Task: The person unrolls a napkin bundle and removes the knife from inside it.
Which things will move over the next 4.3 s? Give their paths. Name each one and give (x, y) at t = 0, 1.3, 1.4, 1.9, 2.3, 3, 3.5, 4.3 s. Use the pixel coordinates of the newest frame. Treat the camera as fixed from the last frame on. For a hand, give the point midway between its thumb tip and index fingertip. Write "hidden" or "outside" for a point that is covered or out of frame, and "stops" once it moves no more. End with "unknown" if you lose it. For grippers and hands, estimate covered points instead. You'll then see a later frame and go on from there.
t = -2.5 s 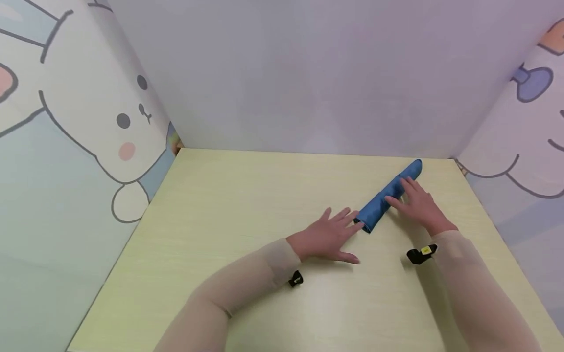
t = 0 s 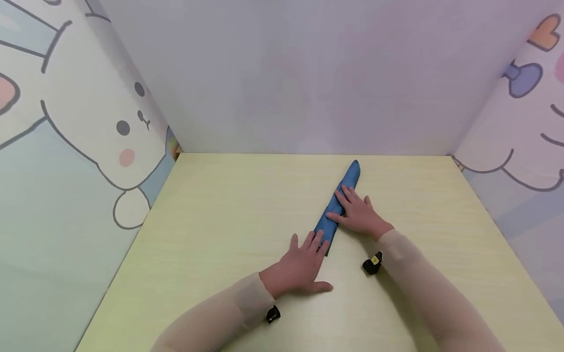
blue cloth napkin bundle: (337, 206) (309, 208) stops
left hand: (333, 267) (300, 225) (302, 225) unknown

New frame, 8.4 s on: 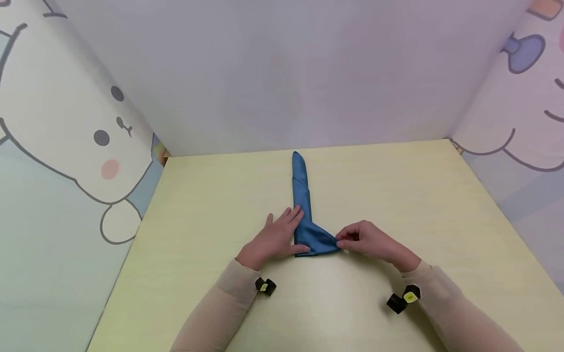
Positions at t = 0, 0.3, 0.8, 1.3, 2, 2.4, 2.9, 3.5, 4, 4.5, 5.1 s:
right hand: (339, 247) (337, 246) (324, 243) (308, 241) (303, 236) (305, 227) (299, 225) (299, 225) (299, 225) (299, 226) (290, 224)

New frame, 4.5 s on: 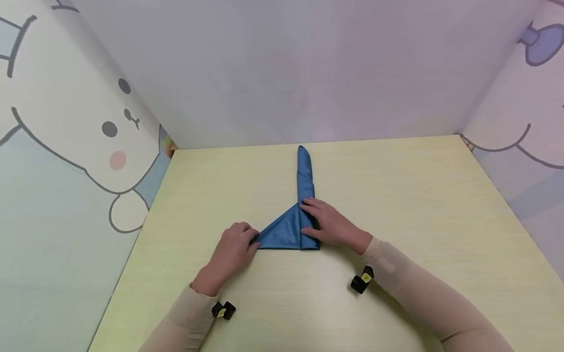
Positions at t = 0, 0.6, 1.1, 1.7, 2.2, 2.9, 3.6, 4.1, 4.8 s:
left hand: (258, 243) (290, 234) (287, 234) unknown

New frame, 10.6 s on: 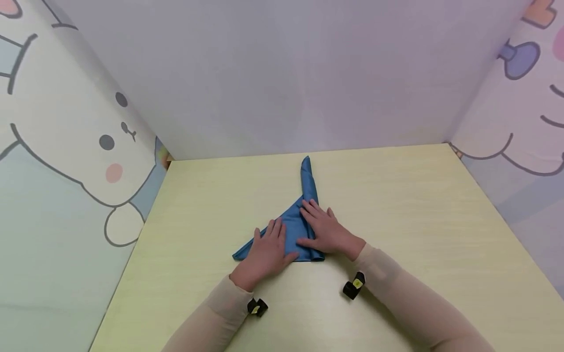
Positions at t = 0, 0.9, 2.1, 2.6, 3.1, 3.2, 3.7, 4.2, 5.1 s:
blue cloth napkin bundle: (295, 225) (290, 225) hidden (285, 223) stops

